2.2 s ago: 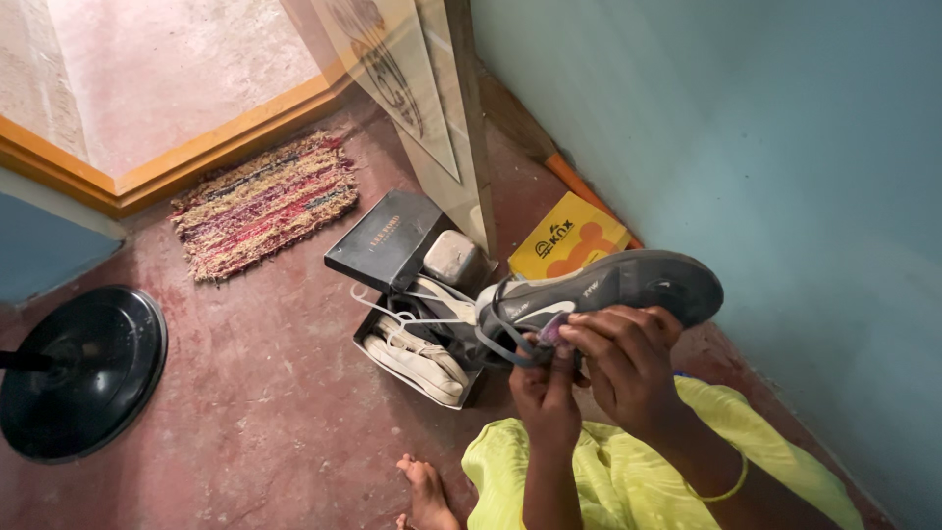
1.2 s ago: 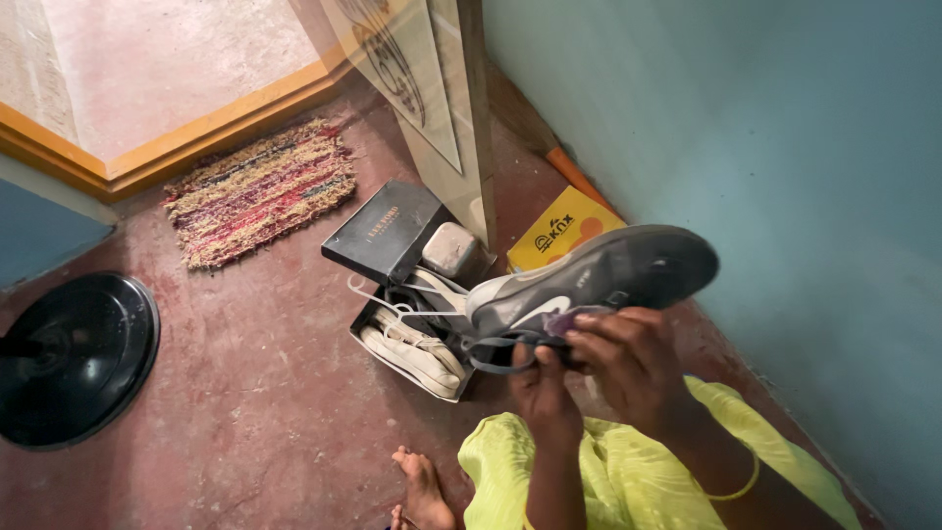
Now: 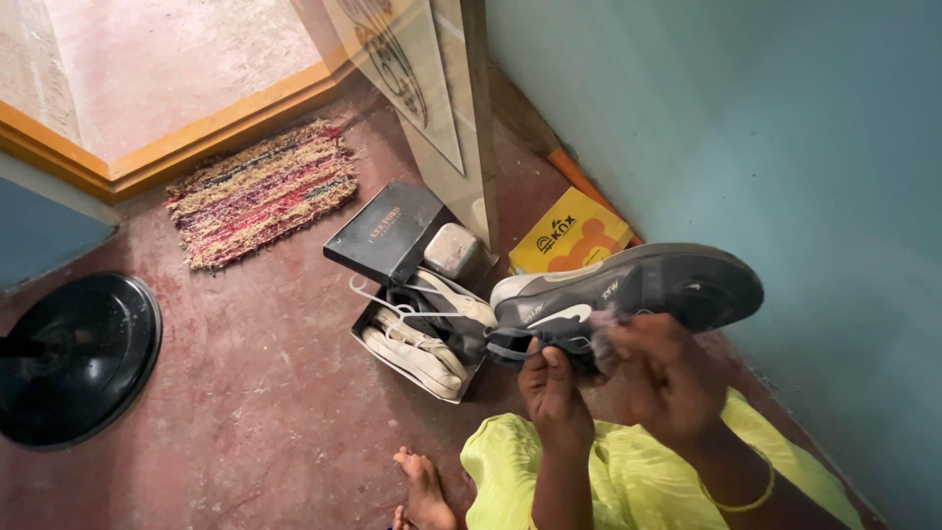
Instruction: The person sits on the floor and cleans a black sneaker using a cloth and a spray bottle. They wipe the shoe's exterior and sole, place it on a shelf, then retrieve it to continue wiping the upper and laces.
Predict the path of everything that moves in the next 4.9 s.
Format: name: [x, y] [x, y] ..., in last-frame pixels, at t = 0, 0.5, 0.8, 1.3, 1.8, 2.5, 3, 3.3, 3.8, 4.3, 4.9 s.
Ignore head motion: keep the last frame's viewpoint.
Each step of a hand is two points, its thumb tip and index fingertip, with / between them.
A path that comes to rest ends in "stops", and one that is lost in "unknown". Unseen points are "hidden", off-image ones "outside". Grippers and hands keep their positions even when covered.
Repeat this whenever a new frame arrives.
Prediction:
black sneaker with white swoosh: [624, 302] [613, 302] [616, 303] [609, 297] [612, 302] [598, 295] [615, 298] [617, 298] [602, 291] [587, 297] [592, 294]
small purple-grey patterned cloth: [605, 336] [577, 343] [589, 360] [610, 325] [597, 361] [610, 331] [619, 330] [586, 337] [652, 310] [587, 302] [639, 318]
left hand: [549, 352]/[569, 341] [551, 356]/[573, 351] [538, 363]/[568, 336] [573, 364]/[566, 338] [570, 367]/[563, 334] [570, 363]/[557, 332] [576, 356]/[562, 318] [573, 354]/[565, 323] [572, 350]/[552, 311] [566, 350]/[552, 320] [558, 350]/[545, 320]
right hand: [621, 342]/[623, 327] [581, 366]/[575, 349] [580, 373]/[592, 376] [588, 350]/[611, 328] [586, 363]/[603, 364] [627, 339]/[632, 319] [625, 338]/[637, 324] [598, 347]/[591, 334] [672, 310]/[683, 297] [606, 338]/[583, 310] [655, 311]/[664, 308]

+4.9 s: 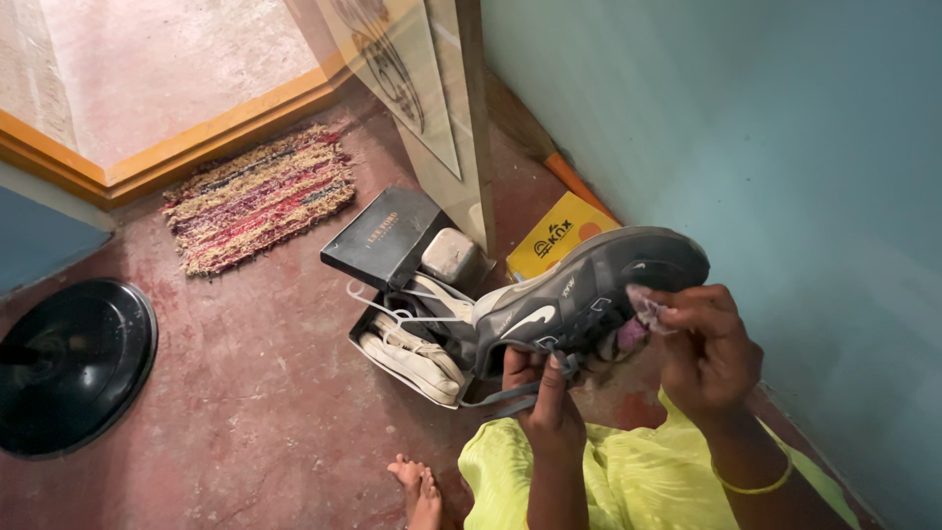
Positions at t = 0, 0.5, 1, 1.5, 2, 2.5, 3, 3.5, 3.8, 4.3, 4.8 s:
black sneaker with white swoosh: [587, 299] [590, 305] [581, 303] [572, 281] [591, 287] [603, 297] [580, 289] [578, 303] [571, 300] [555, 296] [560, 302]
small purple-grey patterned cloth: [634, 322] [609, 319] [613, 310] [654, 303] [666, 237] [656, 279] [647, 320] [635, 357] [601, 300] [580, 352] [595, 279]
left hand: [554, 355]/[541, 325] [559, 359]/[548, 327] [555, 360]/[544, 330] [511, 358]/[511, 334] [534, 360]/[549, 333] [561, 346]/[573, 335] [544, 341]/[534, 351] [543, 341]/[546, 313] [532, 343]/[540, 339] [510, 347]/[523, 349] [513, 347]/[525, 360]
right hand: [650, 315]/[659, 312] [605, 336]/[608, 338] [613, 322]/[625, 326] [687, 288]/[711, 285] [647, 287]/[666, 250] [642, 288]/[657, 264] [691, 272]/[682, 276] [629, 336]/[647, 316] [592, 346]/[594, 296] [584, 404]/[568, 397] [605, 344]/[582, 300]

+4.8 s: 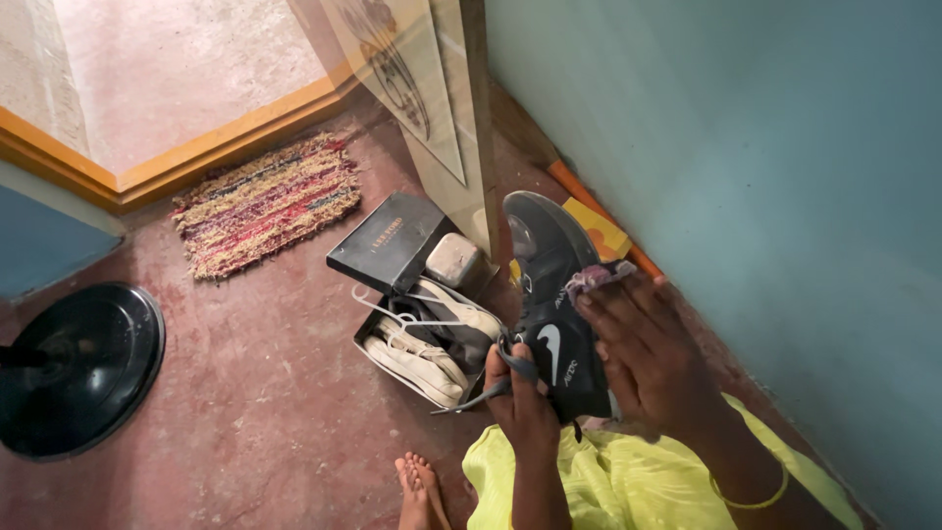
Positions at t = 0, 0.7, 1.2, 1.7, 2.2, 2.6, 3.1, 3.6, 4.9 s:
black sneaker with white swoosh: [564, 306] [589, 317] [586, 312] [629, 338] [588, 321] [544, 308] [603, 334] [583, 325] [601, 295]
small purple-grey patterned cloth: [598, 283] [625, 353] [627, 337] [669, 375] [626, 286] [605, 343] [642, 304] [659, 432] [612, 326]
left hand: [518, 350]/[530, 363] [545, 349]/[554, 363] [546, 350]/[556, 360] [588, 363]/[594, 367] [549, 350]/[558, 354] [508, 349]/[511, 335] [550, 352]/[562, 358] [530, 344]/[546, 342] [578, 359]/[581, 338]
right hand: [607, 346]/[585, 303] [618, 322]/[602, 284] [622, 366]/[617, 340] [674, 301]/[682, 282] [643, 339]/[622, 293] [647, 403]/[605, 352] [655, 324]/[650, 293] [672, 416]/[646, 391] [623, 338]/[610, 319]

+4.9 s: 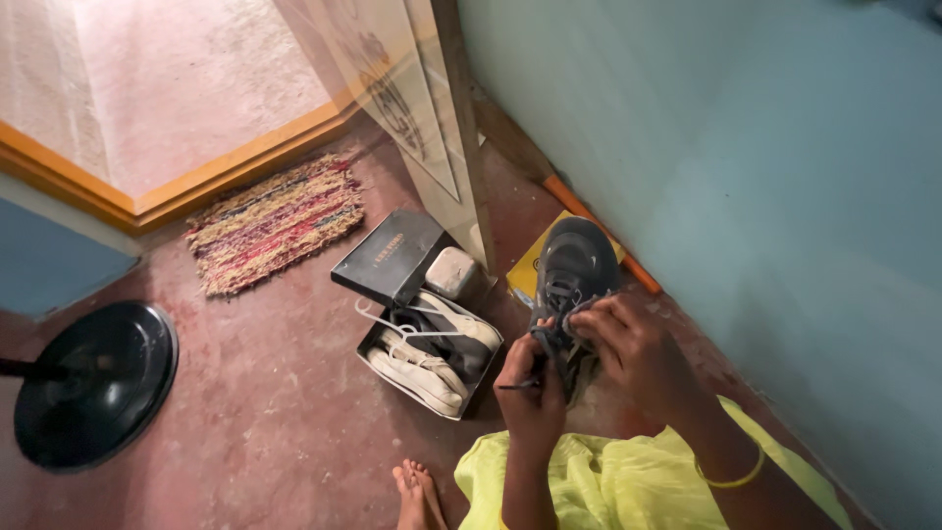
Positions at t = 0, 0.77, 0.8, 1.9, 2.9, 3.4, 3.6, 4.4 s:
black sneaker with white swoosh: [570, 299] [613, 353] [618, 360] [583, 313] [548, 337] [564, 335] [566, 338] [553, 349]
small purple-grey patterned cloth: [581, 328] [634, 394] [638, 398] [579, 337] [559, 353] [595, 340] [575, 345] [559, 341]
left hand: [549, 359]/[551, 339] [582, 394]/[573, 408] [588, 401]/[577, 416] [553, 359]/[543, 345] [512, 379]/[514, 373] [524, 376]/[533, 370] [515, 375]/[529, 372] [508, 372]/[526, 377]
right hand: [593, 340]/[579, 321] [638, 412]/[628, 393] [643, 417]/[632, 397] [581, 360]/[573, 342] [558, 358]/[557, 342] [597, 337]/[596, 320] [574, 361]/[571, 347] [566, 365]/[555, 350]

